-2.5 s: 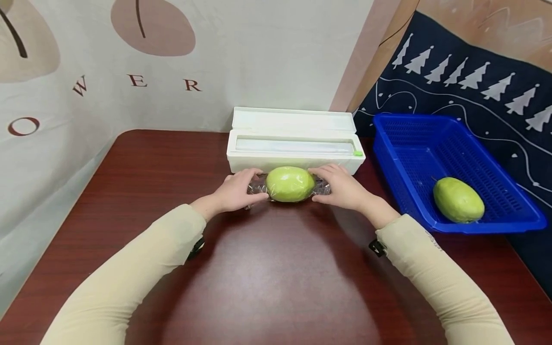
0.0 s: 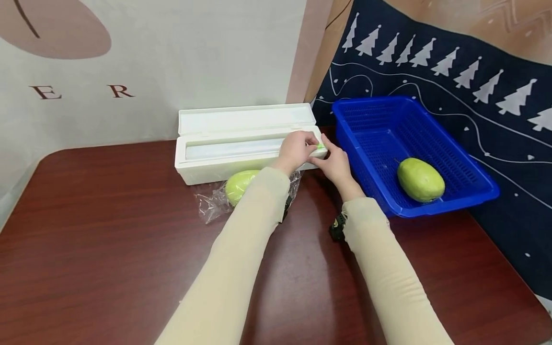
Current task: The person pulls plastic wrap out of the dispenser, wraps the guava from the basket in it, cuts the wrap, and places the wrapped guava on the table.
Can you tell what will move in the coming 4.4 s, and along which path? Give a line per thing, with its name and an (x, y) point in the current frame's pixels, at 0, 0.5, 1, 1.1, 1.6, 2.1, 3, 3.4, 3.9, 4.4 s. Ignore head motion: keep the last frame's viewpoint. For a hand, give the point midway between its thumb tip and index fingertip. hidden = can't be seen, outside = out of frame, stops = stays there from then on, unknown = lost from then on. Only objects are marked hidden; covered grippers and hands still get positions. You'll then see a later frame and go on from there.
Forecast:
small green slide cutter: (320, 146) (310, 147) (296, 150) (294, 149) (276, 152) (269, 153) (252, 154) (234, 156) (224, 157) (217, 159)
left hand: (310, 145) (301, 146) (287, 149) (285, 149) (267, 151) (261, 152) (243, 155) (225, 156) (213, 157) (206, 158)

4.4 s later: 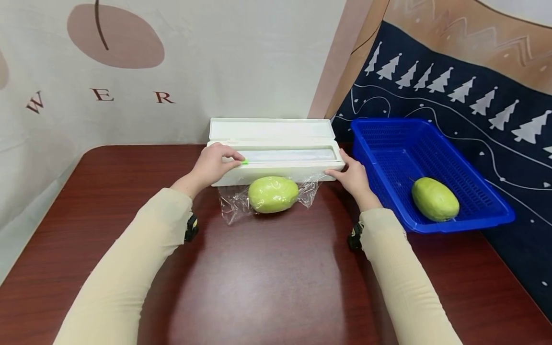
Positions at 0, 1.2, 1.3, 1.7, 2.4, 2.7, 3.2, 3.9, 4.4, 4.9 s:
small green slide cutter: (244, 163) (222, 163) (222, 163) (214, 162) stops
left hand: (234, 162) (211, 162) (210, 162) (204, 162) (208, 162) (221, 168) (220, 171) (235, 182) (242, 183) (241, 185)

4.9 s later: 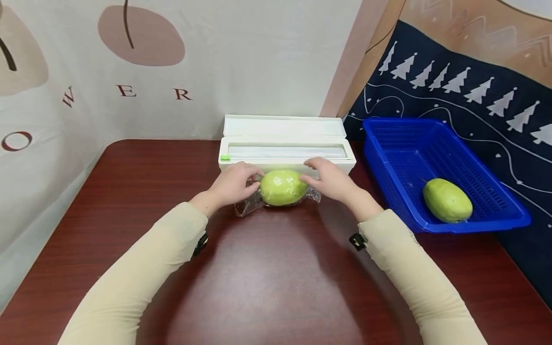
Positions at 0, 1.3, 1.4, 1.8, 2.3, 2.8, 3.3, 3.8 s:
left hand: (254, 180) (270, 176) (271, 175) (272, 169) (273, 169) (278, 175) (279, 176) (276, 189)
right hand: (296, 174) (289, 181) (289, 181) (282, 176) (284, 174) (284, 174) (279, 187) (280, 186)

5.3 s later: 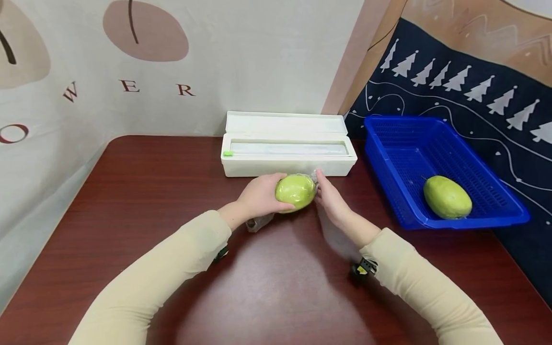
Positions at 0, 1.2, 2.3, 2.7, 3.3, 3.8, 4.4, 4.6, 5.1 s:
left hand: (284, 193) (288, 194) (284, 189) (283, 192) (266, 194) (249, 194) (279, 190) (284, 190) (287, 192)
right hand: (308, 172) (293, 177) (290, 193) (290, 194) (294, 198) (295, 200) (290, 207) stops

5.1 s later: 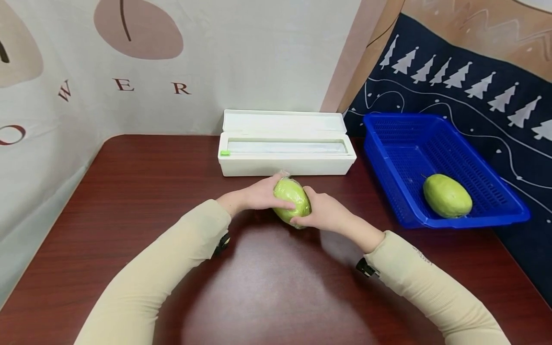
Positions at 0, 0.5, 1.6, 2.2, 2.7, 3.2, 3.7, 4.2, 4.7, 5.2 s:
green guava: (292, 202) (291, 203) (289, 205) (289, 207) (284, 206) (282, 204) (281, 204) (280, 205) (279, 205) (273, 203)
sheet of clear plastic wrap: (292, 200) (291, 203) (289, 205) (289, 207) (284, 205) (282, 204) (281, 204) (280, 205) (279, 205) (273, 203)
left hand: (286, 192) (290, 195) (280, 200) (276, 194) (275, 191) (269, 180) (273, 189) (276, 194) (271, 195) (260, 193)
right hand: (288, 208) (288, 211) (291, 202) (294, 204) (298, 212) (294, 203) (290, 198) (284, 200) (285, 202) (281, 199)

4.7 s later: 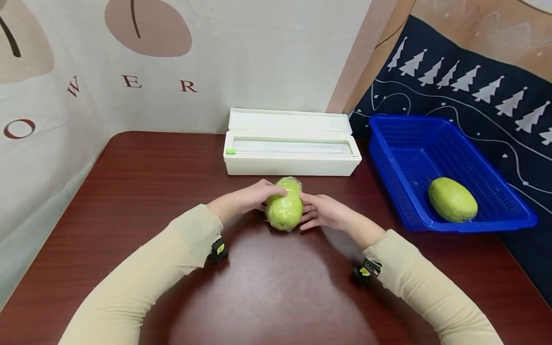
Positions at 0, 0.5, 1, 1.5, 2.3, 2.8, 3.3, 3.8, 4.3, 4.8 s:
green guava: (285, 204) (279, 203) (276, 201) (256, 191) (192, 157) (180, 163) (183, 166) stops
sheet of clear plastic wrap: (285, 204) (279, 203) (276, 201) (256, 191) (192, 157) (180, 163) (183, 166) stops
left hand: (276, 194) (264, 193) (256, 193) (235, 184) (170, 150) (157, 151) (156, 152) (202, 136) (230, 147) (230, 150)
right hand: (290, 202) (286, 199) (282, 196) (265, 184) (202, 158) (188, 166) (195, 167) (271, 160) (340, 147) (339, 146)

